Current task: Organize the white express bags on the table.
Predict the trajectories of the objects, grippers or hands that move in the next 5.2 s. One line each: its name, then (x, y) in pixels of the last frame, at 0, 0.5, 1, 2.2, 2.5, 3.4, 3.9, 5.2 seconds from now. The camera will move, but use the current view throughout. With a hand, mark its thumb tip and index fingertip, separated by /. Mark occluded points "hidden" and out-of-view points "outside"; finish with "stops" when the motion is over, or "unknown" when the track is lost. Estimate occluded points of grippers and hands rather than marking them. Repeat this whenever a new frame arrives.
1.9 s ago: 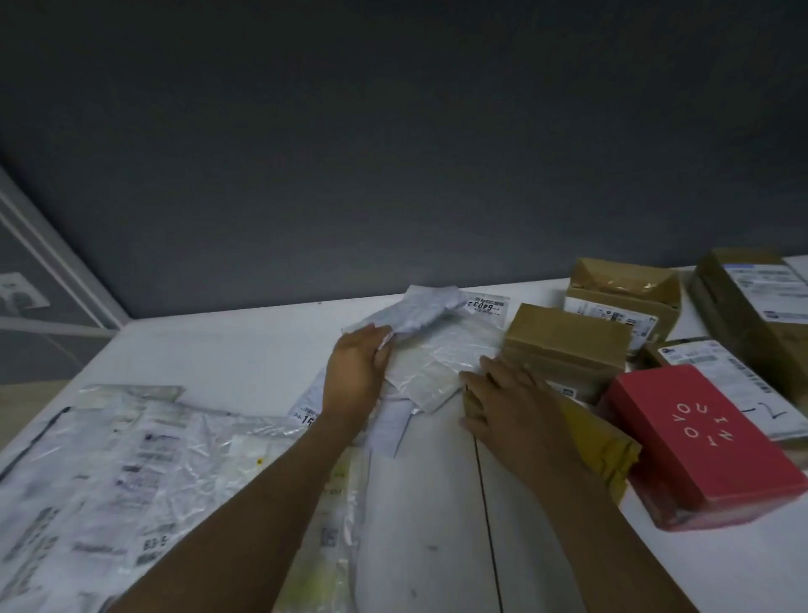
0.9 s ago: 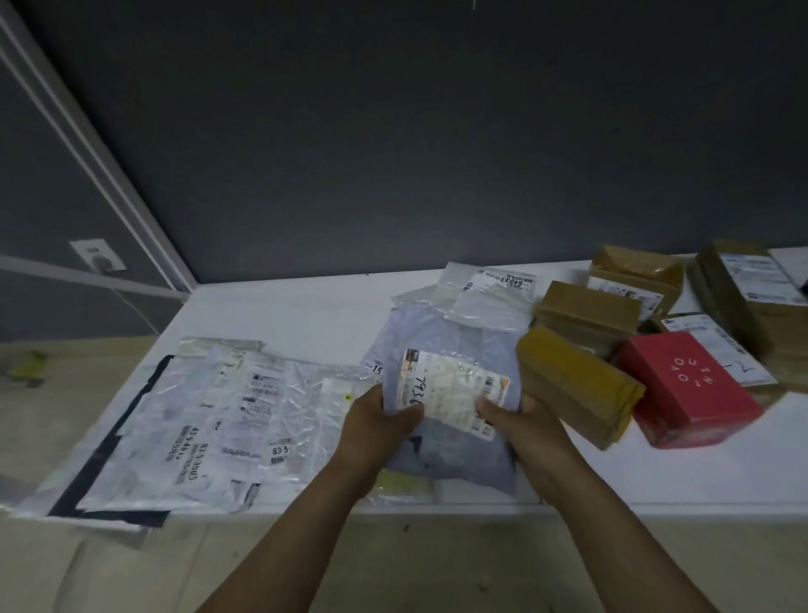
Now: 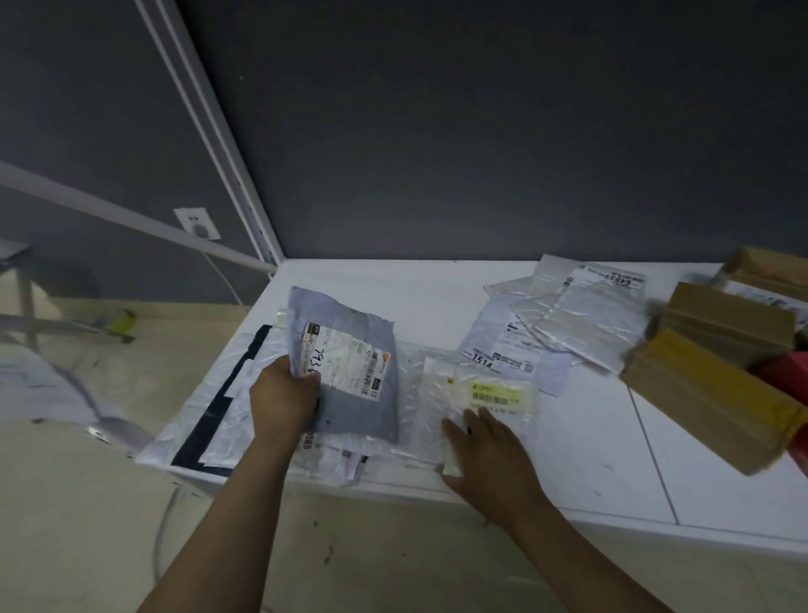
grey-blue mailer bag marked 7936: (343, 367) (402, 389) (440, 400) (413, 380) (401, 373) stops
white mailer bag marked 1514: (511, 348) (511, 348) (511, 348) (511, 348) (511, 348) (527, 281) (613, 378) (422, 343)
clear bag with yellow label: (486, 411) (506, 368) (533, 391) (533, 409) (541, 439) (541, 439) (541, 439) (521, 397)
white bubble mailer with yellow sticker: (436, 404) (484, 372) (475, 377) (466, 402) hidden hidden (473, 389) (462, 429)
left hand: (309, 377)/(303, 381) (368, 388)/(363, 389) (432, 403)/(399, 389) (403, 412)/(406, 379) (501, 353)/(489, 334) (475, 303)/(474, 301) (552, 377)/(552, 366) (382, 362)/(384, 372)
right hand: (442, 494)/(452, 443) (512, 403)/(512, 380) (522, 431)/(523, 380) (476, 465)/(460, 415) (568, 404)/(567, 410) (589, 393)/(585, 356) (634, 402)/(634, 383) (485, 468)/(502, 406)

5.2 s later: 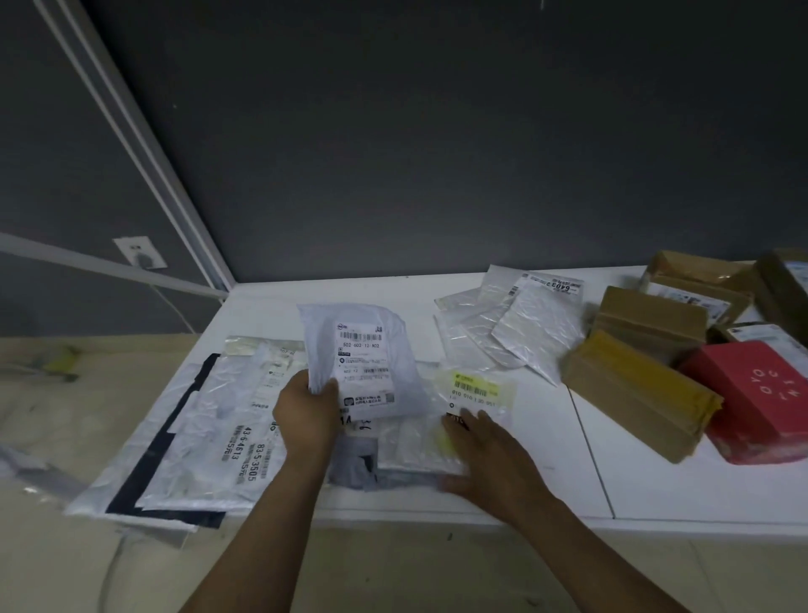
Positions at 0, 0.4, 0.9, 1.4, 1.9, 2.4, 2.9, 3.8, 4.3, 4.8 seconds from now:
white mailer bag marked 1514: (362, 363) (352, 356) (409, 410) (375, 389) (366, 418) stops
white bubble mailer marked 3005: (539, 326) (539, 326) (539, 326) (539, 326) (539, 326) (550, 320) (548, 358) (510, 407) (531, 421) (507, 439)
clear bag with yellow label: (470, 407) (485, 378) (502, 391) (482, 420) (469, 452) (469, 452) (469, 452) (469, 452) (465, 435) (447, 442)
white bubble mailer with yellow sticker: (410, 445) (460, 389) (446, 385) (425, 421) (409, 398) stops
cardboard box with yellow tape: (640, 394) (640, 394) (640, 394) (640, 394) (640, 382) (651, 365) (647, 376) stops
left hand: (325, 385)/(327, 395) (321, 385)/(322, 392) (385, 423)/(382, 424) (375, 431)/(367, 390) (520, 357)/(513, 327) (528, 332)/(515, 312) (570, 368)/(580, 358) (496, 381)/(502, 366) (471, 434)/(464, 389) (477, 423)/(457, 412)
right hand: (432, 482)/(450, 418) (499, 415)/(494, 399) (498, 427)/(492, 402) (456, 492)/(455, 449) (616, 437)/(599, 388) (619, 388)/(603, 354) (562, 339)/(554, 339) (534, 389)/(534, 368) (562, 447)/(563, 441) (529, 477)/(513, 430)

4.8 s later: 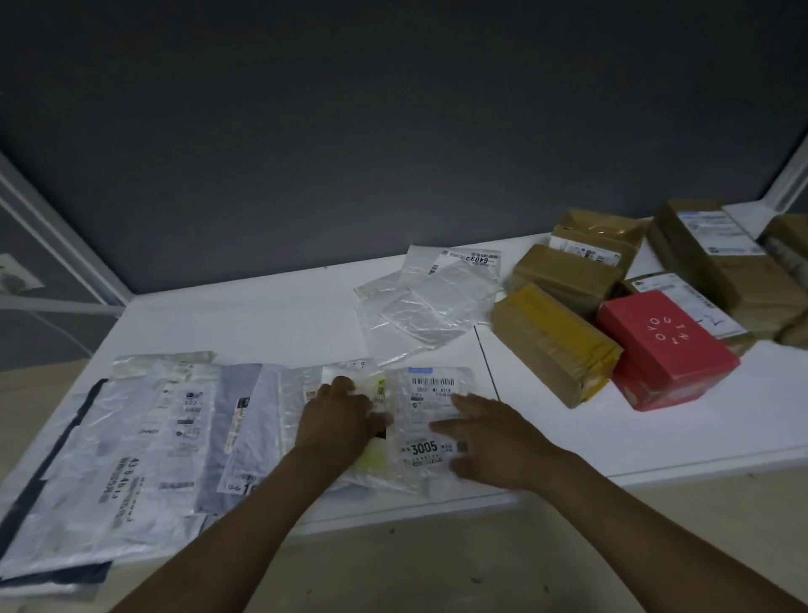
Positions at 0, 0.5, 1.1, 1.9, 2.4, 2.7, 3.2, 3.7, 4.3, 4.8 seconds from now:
white bubble mailer marked 3005: (432, 423) (438, 426) (438, 426) (438, 426) (428, 422) (422, 423) (413, 430) (413, 430) (413, 430) (416, 417)
small white mailer marked 45-6-5821: (442, 301) (461, 290) (466, 295) (471, 368) (486, 394) (476, 410) (477, 409) (482, 428) (482, 428) (474, 396)
white bubble mailer marked 4011: hidden hidden hidden (427, 320) (427, 320) (427, 320) (442, 312) (475, 340) (463, 365) (353, 388)
clear bag with yellow label: (369, 436) (375, 457) stops
cardboard box with yellow tape: (555, 343) (559, 336) (565, 323) stops
left hand: (391, 413)/(374, 404) (452, 305)/(437, 300) (438, 302)/(434, 304) (444, 351)/(443, 341) (429, 402)/(411, 349) (424, 388)/(419, 369) (427, 326)/(426, 333) (431, 316)/(421, 306) (415, 330)/(378, 303) (331, 379)/(324, 359)
right hand: (445, 461)/(430, 414) (507, 377)/(509, 386) (516, 379)/(509, 371) (491, 370)/(520, 317) (521, 383)/(518, 375) (498, 400)/(485, 386) (477, 402)/(474, 370) (504, 337)/(499, 324) (491, 356)/(489, 355) (430, 465)/(425, 405)

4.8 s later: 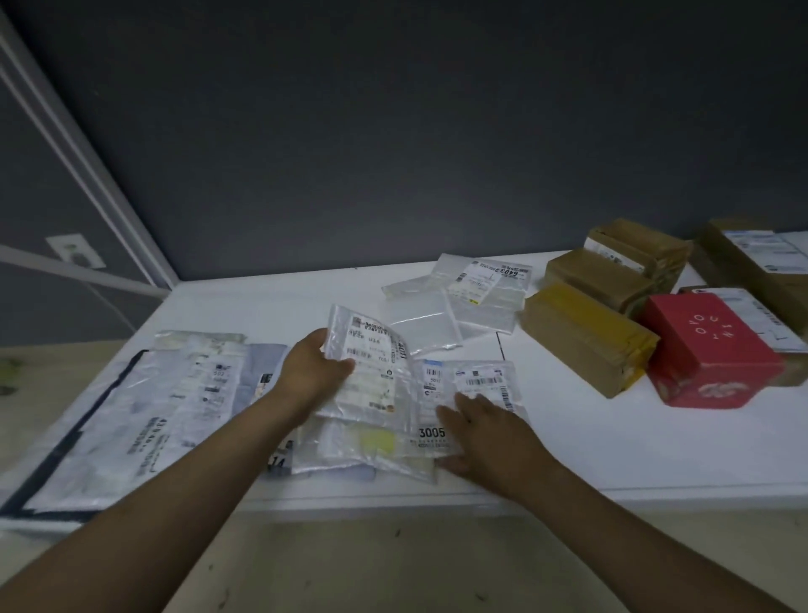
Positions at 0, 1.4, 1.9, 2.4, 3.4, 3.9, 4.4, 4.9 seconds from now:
white bubble mailer marked 3005: (429, 411) (435, 418) (435, 418) (435, 418) (463, 397) (458, 403) stops
small white mailer marked 45-6-5821: (490, 392) (496, 419) (496, 419) (496, 419) (532, 395) (518, 432) (517, 417) (517, 417)
white bubble mailer marked 4011: (370, 369) (395, 416) stops
small white mailer marked 49-6: (423, 322) (428, 317) (475, 305) (449, 361) (429, 416) (420, 413) stops
white bubble mailer marked 6403: (480, 291) (480, 291) (480, 291) (480, 291) (480, 291) (480, 291) (494, 279) (466, 288)
cardboard box with yellow tape: (588, 336) (588, 336) (588, 336) (588, 336) (588, 336) (588, 336) (590, 320) (584, 324)
left hand: (350, 360)/(345, 341) (428, 351)/(419, 337) (437, 273)/(447, 265) (419, 343)/(403, 326) (430, 400)/(410, 357) (452, 326)/(446, 305) (469, 309)/(473, 300) (408, 294)/(417, 282)
right hand: (439, 456)/(439, 398) (479, 389)/(474, 369) (496, 344)/(518, 292) (487, 379)/(497, 374) (502, 439)/(485, 412) (508, 381)/(503, 391) (559, 363)/(552, 354) (517, 301)/(537, 295)

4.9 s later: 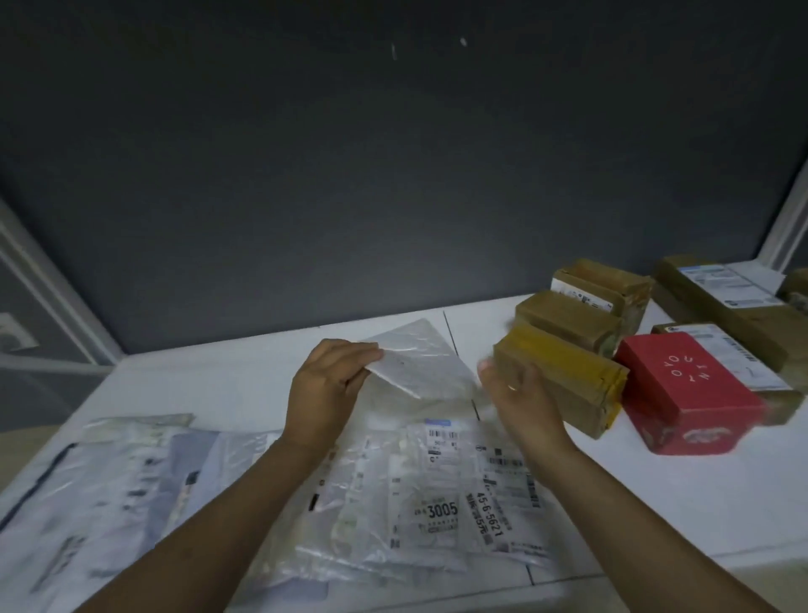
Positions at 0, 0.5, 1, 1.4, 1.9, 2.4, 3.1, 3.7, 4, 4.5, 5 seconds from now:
white bubble mailer marked 6403: (419, 364) (217, 392) (121, 358) outside outside outside (50, 516) (96, 509) (96, 497) (109, 508) (100, 494)
white mailer with printed label: (133, 493) (133, 493) (133, 493) (133, 493) (122, 487) (173, 454) (176, 489) (221, 477) (202, 482) (212, 489) (197, 499)
left hand: (365, 363)/(374, 348) (278, 320)/(259, 276) (247, 418)/(237, 386) outside outside outside (110, 524)/(96, 501) (93, 532)/(81, 539) (80, 564)/(69, 551) (201, 475)/(171, 449) (124, 519)/(140, 490)
right hand: (481, 362)/(503, 350) (369, 421)/(363, 423) (274, 449)/(279, 428) (140, 569)/(176, 500) outside/(113, 512) (176, 536)/(194, 489) (152, 609)/(171, 512) outside/(207, 539) (125, 576)/(223, 502) outside/(278, 515) (236, 572)/(278, 522)

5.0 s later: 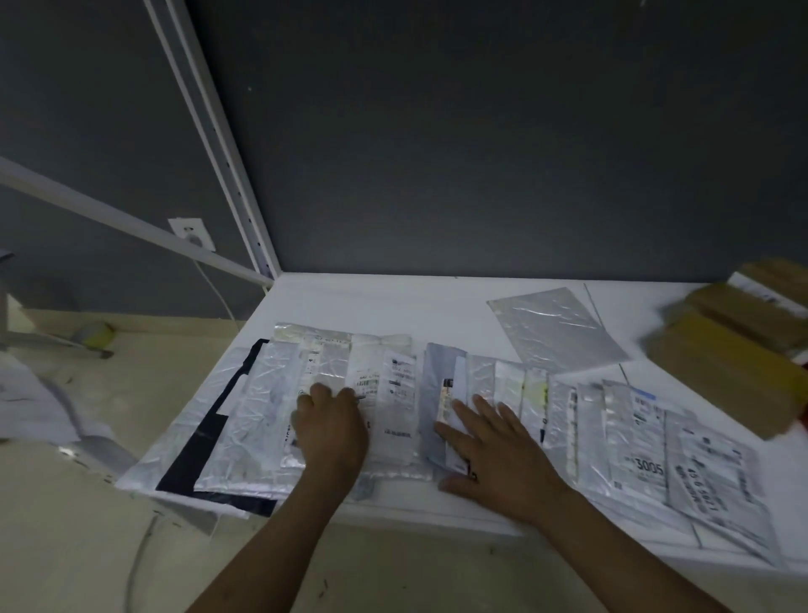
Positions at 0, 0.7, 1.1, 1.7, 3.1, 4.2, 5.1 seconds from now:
white bubble mailer marked 3005: (638, 442) (618, 412) (629, 433) stops
white bubble mailer marked 6604: (557, 330) (557, 330) (554, 330) (567, 325) (343, 328) (378, 392) (386, 407)
white mailer with printed label: (394, 407) (394, 375) (398, 403) (398, 403) (398, 403) (414, 382) (429, 366)
left hand: (345, 409)/(348, 389) (441, 419)/(417, 388) (572, 362)/(560, 334) (558, 321)/(555, 313) (272, 362)/(283, 345) (364, 387)/(351, 375) (379, 393)/(381, 410)
right hand: (440, 471)/(452, 441) (535, 459)/(554, 410) (635, 394)/(633, 380) (635, 405)/(633, 373) (389, 478)/(404, 404) (443, 460)/(436, 421) (451, 426)/(440, 378)

